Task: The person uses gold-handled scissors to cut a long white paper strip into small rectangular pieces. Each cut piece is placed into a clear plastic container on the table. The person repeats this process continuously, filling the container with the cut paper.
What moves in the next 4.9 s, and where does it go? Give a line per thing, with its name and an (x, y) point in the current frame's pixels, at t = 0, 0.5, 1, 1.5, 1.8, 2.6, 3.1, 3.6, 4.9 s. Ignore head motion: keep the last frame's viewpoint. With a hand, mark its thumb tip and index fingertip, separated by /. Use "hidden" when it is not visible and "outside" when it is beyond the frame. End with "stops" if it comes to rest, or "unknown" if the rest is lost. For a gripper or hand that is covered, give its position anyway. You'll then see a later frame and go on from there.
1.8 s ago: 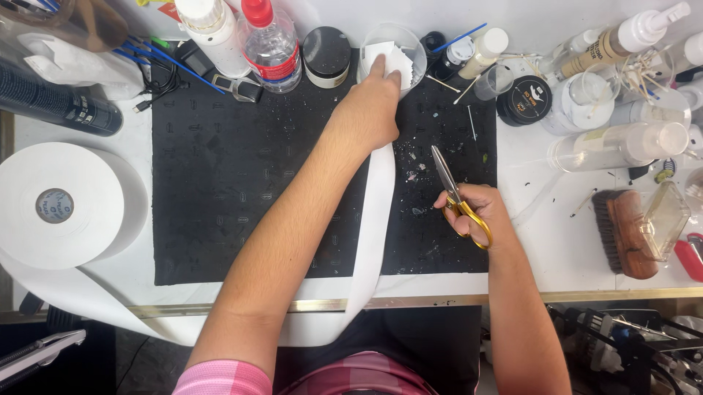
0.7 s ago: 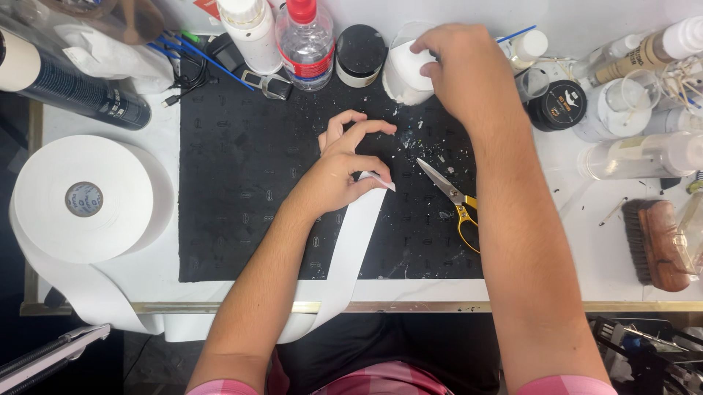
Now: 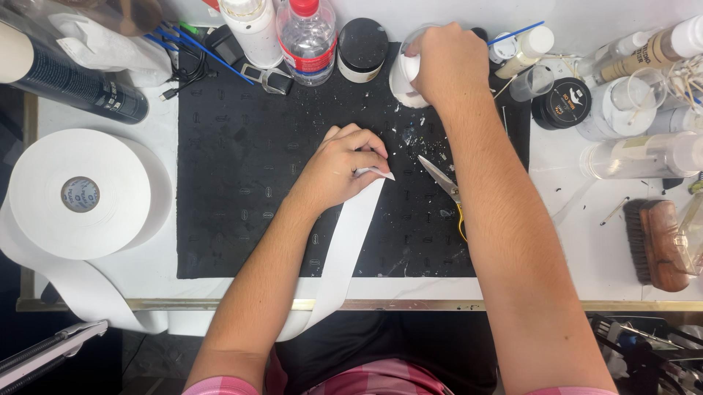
gold-handled scissors: (453, 192) (453, 192) (453, 192) (453, 192) (453, 192) (453, 192) (453, 192) (453, 192) (455, 258)
long white paper strip: (342, 258) (344, 258) (341, 259) (343, 255) (342, 254) (346, 253) (339, 259) (356, 261) (336, 265)
left hand: (382, 178)/(384, 173) (382, 168)/(378, 163) (379, 167)/(377, 161) (380, 165)/(376, 159) (380, 165)/(376, 159) (381, 165)/(376, 159) (384, 160)/(377, 151) (392, 161)/(363, 153) (392, 172)/(403, 151)
right hand: (416, 84)/(410, 51) (426, 66)/(420, 46) (423, 65)/(424, 50) (446, 77)/(441, 71) (422, 55)/(415, 28) (402, 74)/(403, 60) (416, 63)/(416, 46) (395, 163)/(397, 156) (484, 272)/(485, 238)

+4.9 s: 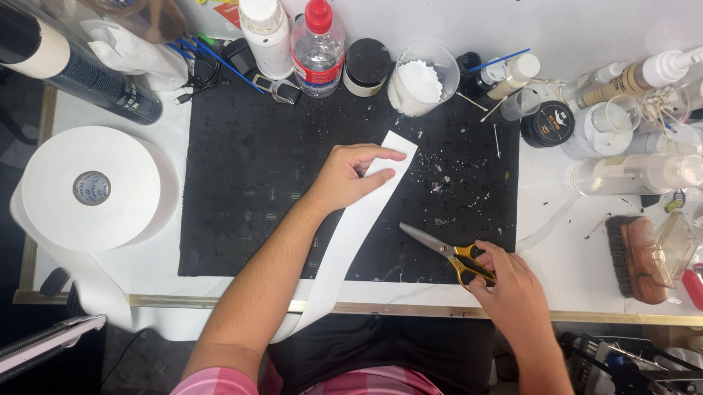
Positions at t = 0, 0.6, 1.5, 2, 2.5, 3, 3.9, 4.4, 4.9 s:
gold-handled scissors: (450, 252) (456, 220) (429, 194) (476, 205) (509, 204) (495, 195) (486, 220) (459, 218) (446, 212)
long white paper strip: (335, 263) (337, 260) (336, 262) (349, 252) (379, 257) (399, 265) (369, 272) stops
small cut paper piece: hidden hidden hidden (411, 100) (431, 78) hidden hidden hidden hidden
left hand: (391, 176)/(403, 156) (388, 193)/(407, 149) (389, 196)/(407, 150) (408, 151)/(415, 90) (414, 136)/(443, 87) (415, 203)/(400, 194) (391, 194)/(403, 166) (390, 204)/(401, 169) (391, 206)/(404, 167)
right hand: (477, 277)/(478, 243) (461, 267)/(444, 222) (424, 225)/(428, 210) (481, 229)/(448, 215) (460, 217)/(458, 197) (427, 196)/(442, 177) (447, 236)/(448, 200) (454, 233)/(445, 215) (445, 230)/(439, 214)

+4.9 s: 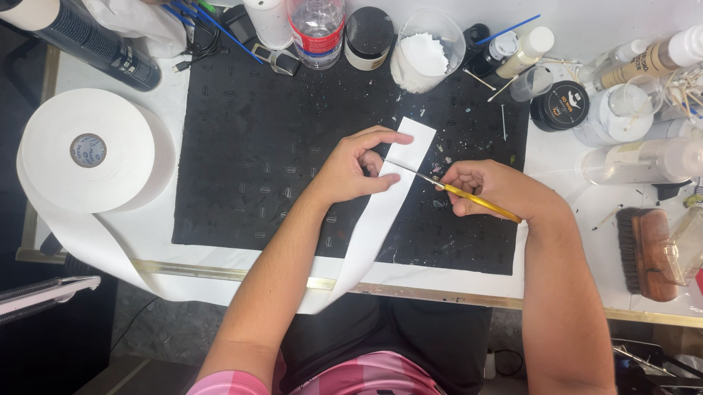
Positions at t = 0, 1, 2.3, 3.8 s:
gold-handled scissors: (446, 188) (479, 186) (487, 187) (437, 193)
long white paper strip: (360, 250) (356, 231) (341, 229) (341, 245)
left hand: (393, 183)/(408, 144) (425, 95)/(442, 38) (395, 166)/(410, 136) (395, 192)/(413, 143)
right hand: (448, 213)/(443, 195) (488, 213)/(463, 189) (473, 222)/(463, 187) (432, 223)/(437, 206)

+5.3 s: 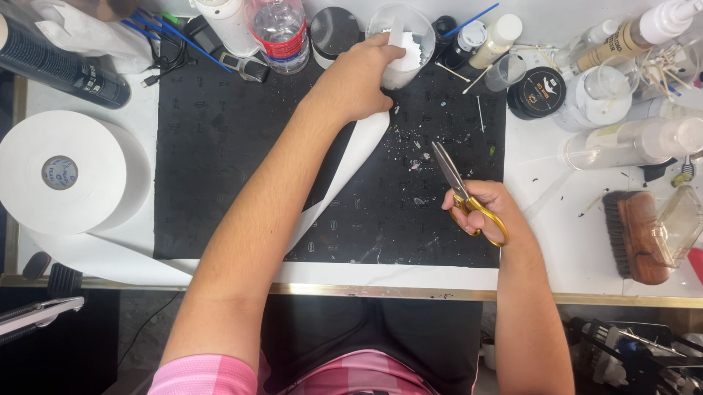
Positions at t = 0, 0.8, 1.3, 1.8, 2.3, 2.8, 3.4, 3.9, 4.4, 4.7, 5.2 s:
gold-handled scissors: (465, 197) (441, 168) (443, 158) (451, 196) (442, 210) (433, 206) (425, 202) (426, 196) (428, 195) (432, 196) (436, 203)
long white paper strip: (319, 210) (337, 249) (321, 253) (320, 226) (321, 225) stops
left hand: (383, 106)/(402, 51) (402, 177)/(395, 116) (386, 204)/(376, 197) (373, 163)/(393, 145) (380, 173)/(399, 149) (374, 171)/(377, 164) (378, 182)/(395, 145) (378, 182)/(395, 144) (380, 184)/(396, 144) (379, 181)/(394, 138) (378, 185)/(397, 138)
right hand: (480, 222)/(448, 208) (404, 189)/(416, 169) (409, 177)/(417, 156) (438, 223)/(432, 191) (438, 225)/(432, 219) (423, 231)/(424, 215) (415, 227)/(417, 211) (418, 220)/(422, 208) (416, 217)/(428, 210) (423, 224)/(432, 212) (431, 232)/(437, 216)

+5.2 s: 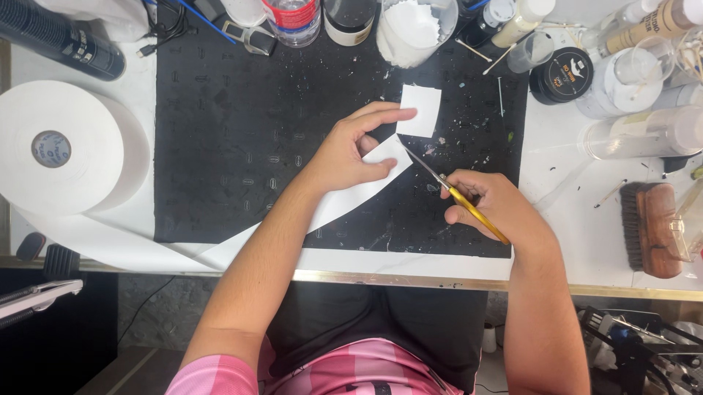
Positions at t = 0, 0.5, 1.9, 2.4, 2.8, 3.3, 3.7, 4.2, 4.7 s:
gold-handled scissors: (448, 188) (445, 179) (443, 179) (444, 179) (471, 183) (479, 175) (456, 150) (428, 161) (455, 159)
long white paper strip: (331, 206) (329, 210) (329, 211) (329, 211) (328, 186) (245, 191) (260, 231) (242, 241) (219, 224)
small cut paper piece: (420, 111) (422, 116) (423, 117) (422, 119) (406, 52) hidden hidden hidden hidden
left hand: (388, 167)/(411, 116) (392, 171)/(416, 120) (391, 173)/(416, 121) (392, 174)/(416, 122) (390, 121)/(404, 56) (410, 89)/(437, 32) (403, 163)/(401, 108) (397, 152)/(392, 107) (366, 152)/(387, 129)
right hand: (441, 217)/(448, 201) (438, 202)/(443, 192) (438, 202)/(442, 195) (436, 201)/(442, 195) (467, 207)/(453, 195) (456, 186)/(454, 170) (412, 165)/(432, 146) (387, 179)/(409, 158) (436, 174)/(435, 154)

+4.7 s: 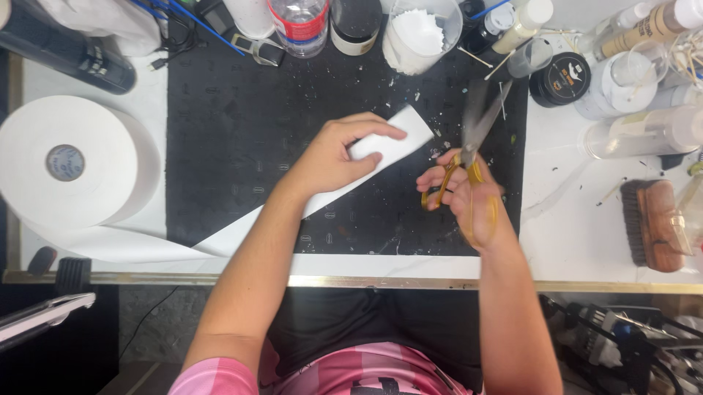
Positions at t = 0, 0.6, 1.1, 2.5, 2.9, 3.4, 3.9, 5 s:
gold-handled scissors: (467, 162) (426, 178) (427, 178) (462, 186) (438, 170) (427, 171) (447, 207) (393, 190)
long white paper strip: (239, 229) (241, 227) (239, 226) (228, 182) (257, 233) (228, 247) (220, 240) (211, 241)
left hand: (382, 156)/(404, 134) (381, 166)/(402, 123) (382, 168)/(402, 118) (393, 92)/(432, 19) (402, 155)/(395, 95) (363, 215)/(348, 187) (331, 181)/(329, 173) (336, 201)/(341, 151)
right hand: (449, 177)/(447, 158) (424, 218)/(416, 185) (413, 200)/(422, 189) (453, 207)/(441, 191) (398, 190)/(415, 168) (381, 183)/(404, 165) (452, 238)/(421, 208) (393, 224)/(394, 201)

